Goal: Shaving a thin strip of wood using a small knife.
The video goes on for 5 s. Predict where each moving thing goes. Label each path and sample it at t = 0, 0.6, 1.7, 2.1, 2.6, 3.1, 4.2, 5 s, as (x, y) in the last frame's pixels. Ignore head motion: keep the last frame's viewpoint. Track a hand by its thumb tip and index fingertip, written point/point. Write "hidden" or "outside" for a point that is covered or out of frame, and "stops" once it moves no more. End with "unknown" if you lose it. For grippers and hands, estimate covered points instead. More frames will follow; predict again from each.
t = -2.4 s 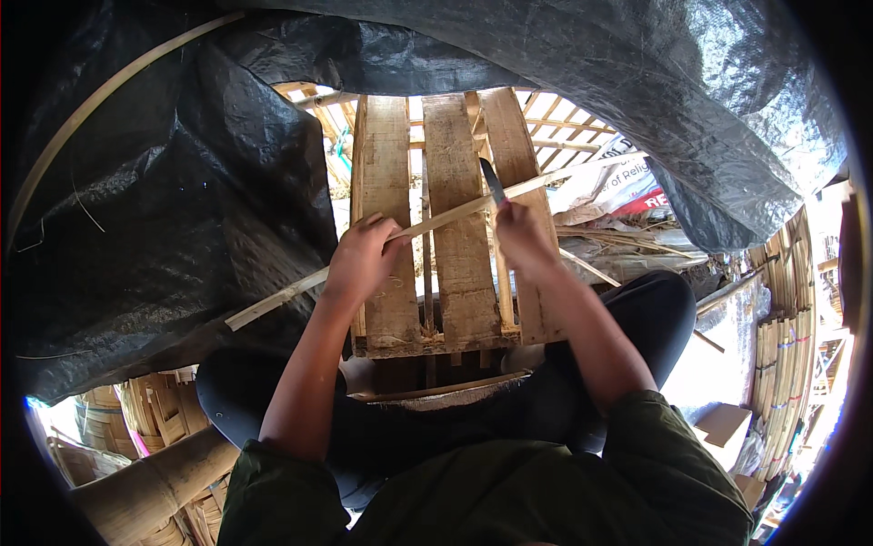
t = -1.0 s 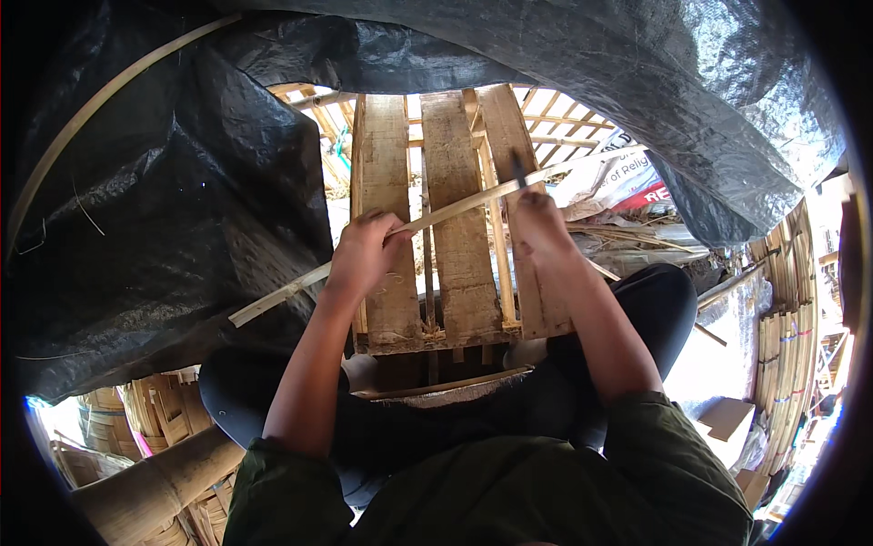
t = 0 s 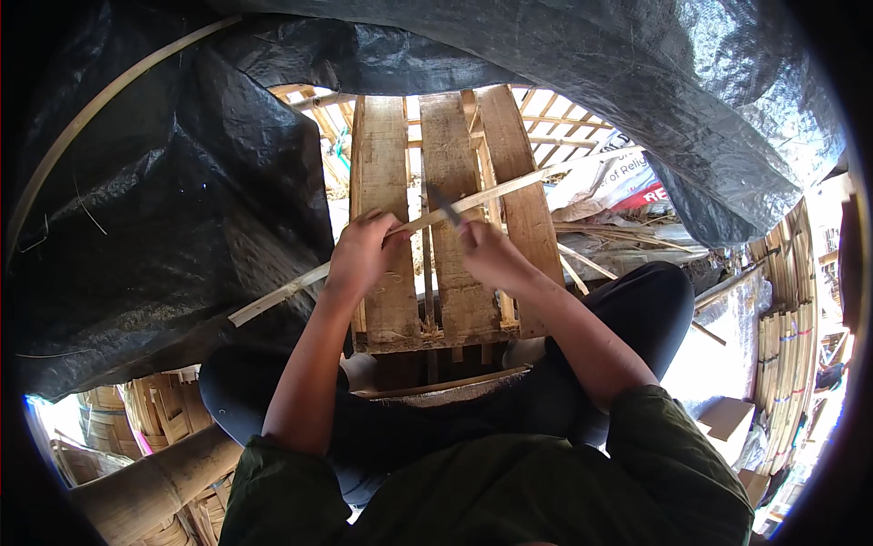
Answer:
long thin pale wood strip: (439, 214) (429, 205) (423, 203) (429, 204) (439, 211) (440, 213) (441, 216) (451, 212)
small knife with pink handle: (458, 222) (470, 265) (505, 210) (516, 194) (567, 210) (571, 188) (520, 187) (510, 188)
left hand: (416, 229)/(404, 228) (399, 220)/(391, 219) (395, 217)/(388, 215) (395, 219)/(388, 219) (405, 227)/(397, 224) (415, 224)/(411, 224) (412, 233)/(397, 229) (416, 229)/(401, 227)
right hand: (479, 223)/(485, 233) (480, 270)/(480, 261) (509, 211)/(516, 212) (518, 197)/(521, 202) (569, 218)/(585, 214) (570, 186)/(577, 193) (528, 180)/(529, 204) (513, 188)/(512, 208)

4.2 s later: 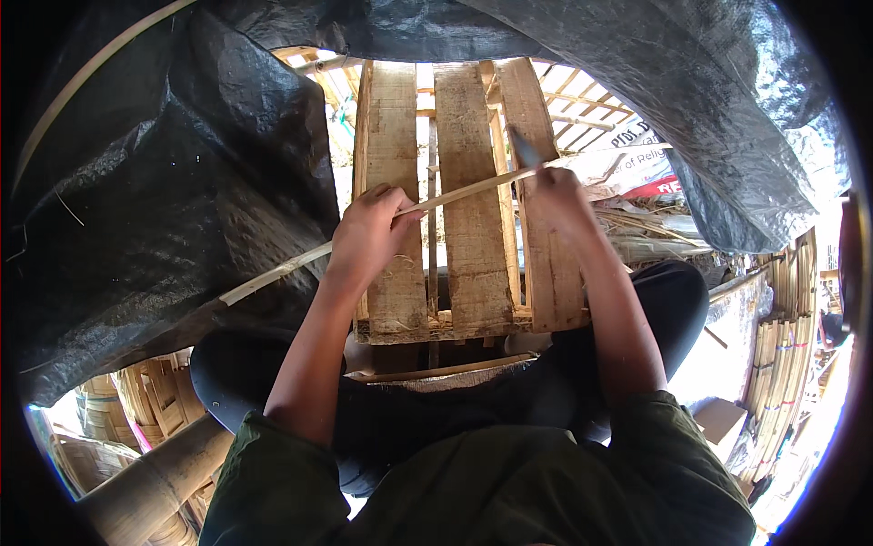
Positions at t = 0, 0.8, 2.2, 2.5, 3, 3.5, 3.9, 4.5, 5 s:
long thin pale wood strip: (452, 197) (464, 192) (462, 181) (481, 187) (488, 180) (481, 183) stops
small knife with pink handle: (537, 168) (527, 169) (536, 148) (552, 151) (559, 158) (520, 168) (506, 172) (558, 152) (556, 153)
left hand: (419, 214)/(403, 209) (424, 210)/(407, 206) (379, 213)/(370, 212) (400, 226)/(393, 223) (412, 216)/(408, 210) (410, 215)/(407, 206) (415, 211)/(413, 202) stops
right hand: (547, 162)/(545, 187) (531, 169)/(527, 191) (529, 159)/(535, 154) (558, 152)/(557, 159) (560, 153)/(558, 181) (519, 165)/(532, 177) (527, 171)/(531, 177) (562, 146)/(561, 173) (544, 151)/(543, 178)

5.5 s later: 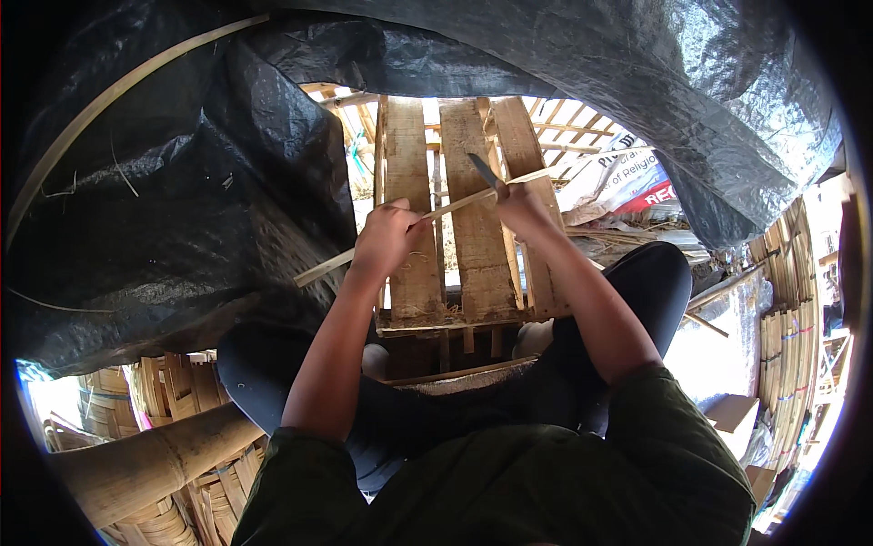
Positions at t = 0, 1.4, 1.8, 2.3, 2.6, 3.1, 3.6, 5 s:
small knife with pink handle: (498, 187) (494, 188) (506, 181) (473, 194) (473, 196) (475, 259) (512, 233) (538, 253)
right hand: (505, 177)/(513, 199) (495, 179)/(509, 203) (507, 175)/(514, 194) (471, 184)/(483, 200) (471, 187)/(484, 205) (483, 260)/(496, 267) (515, 236)/(539, 248) (551, 259)/(560, 255)

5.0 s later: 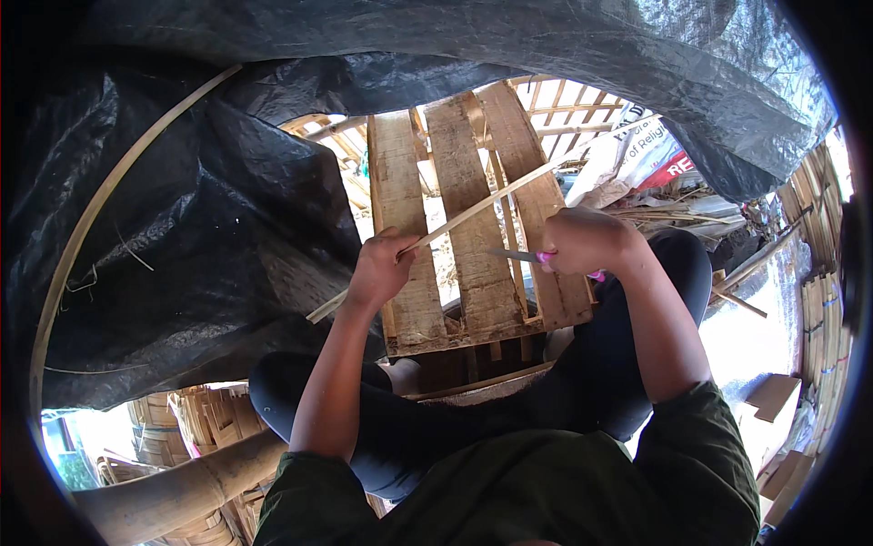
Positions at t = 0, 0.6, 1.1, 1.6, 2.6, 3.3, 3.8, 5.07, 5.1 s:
small knife with pink handle: (539, 258) (557, 227) (557, 234) (533, 219) (510, 219) (521, 202) (509, 203) (516, 192) (513, 194)
right hand: (553, 263)/(563, 257) (568, 230)/(581, 229) (565, 237)/(582, 242) (538, 220)/(553, 232) (512, 222)/(527, 233) (516, 218)/(534, 215) (508, 217)/(522, 211) (522, 197)/(522, 198) (520, 198)/(520, 198)

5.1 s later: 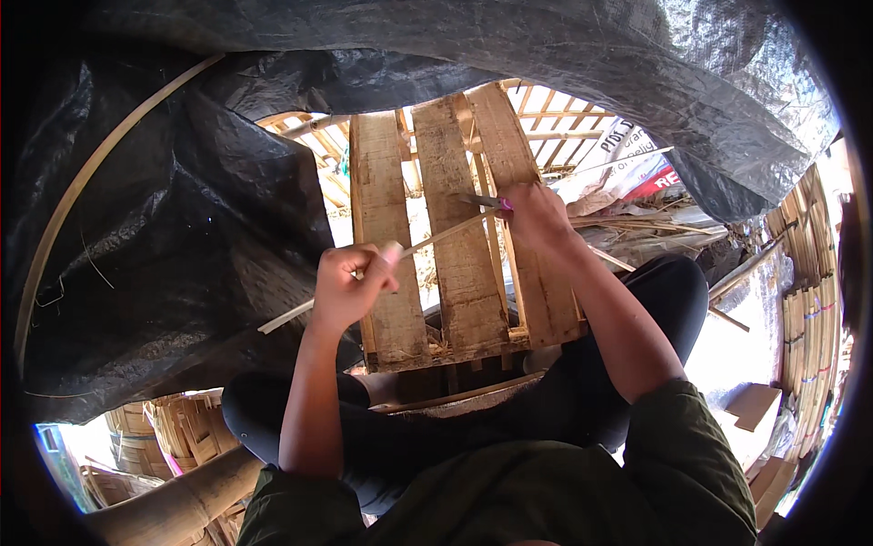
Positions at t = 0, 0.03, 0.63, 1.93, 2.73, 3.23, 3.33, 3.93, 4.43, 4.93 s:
small knife with pink handle: (501, 203) (498, 205) (505, 183) (536, 195) (568, 171) (560, 186) (547, 200) (526, 198) (515, 203) (543, 189)
left hand: (397, 267)/(397, 249) (393, 270)/(394, 252) (406, 261)/(399, 249) (407, 257)/(393, 254) stops
right hand: (507, 210)/(507, 210) (505, 210)/(505, 210) (507, 196)/(510, 194) (536, 192)/(534, 223) (554, 176)/(550, 198) (547, 186)/(542, 204) (534, 194)/(532, 213) (529, 200)/(529, 208) (529, 200)/(525, 213) (524, 197)/(516, 210)

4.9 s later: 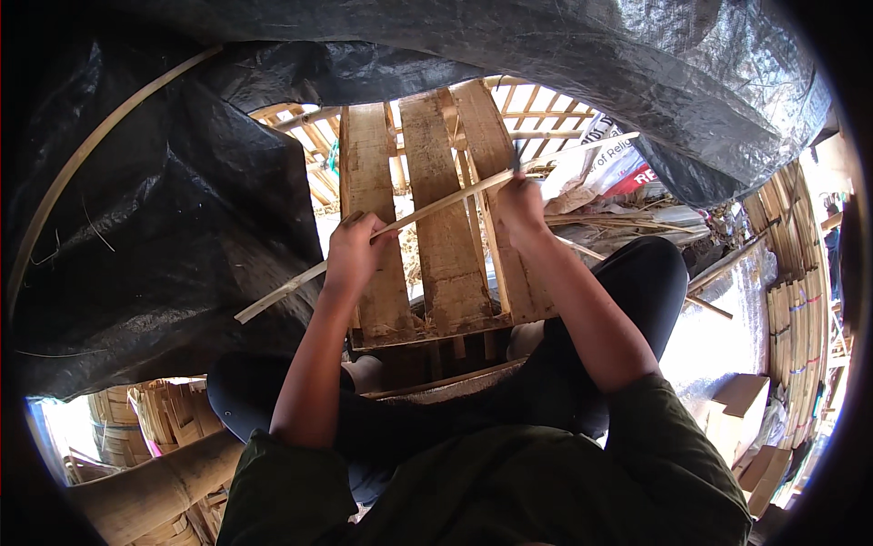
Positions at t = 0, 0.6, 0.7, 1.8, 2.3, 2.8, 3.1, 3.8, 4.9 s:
small knife with pink handle: (518, 173) (513, 187) (494, 183) (536, 165) (469, 199) (455, 204) (495, 177) (494, 184) (481, 196)
right hand: (501, 181)/(493, 193) (504, 179)/(499, 202) (507, 181)/(500, 198) (515, 176)/(510, 181) (482, 196)/(480, 208) (458, 208)/(458, 218) (496, 177)/(491, 194) (501, 179)/(504, 201) (486, 195)/(479, 213)

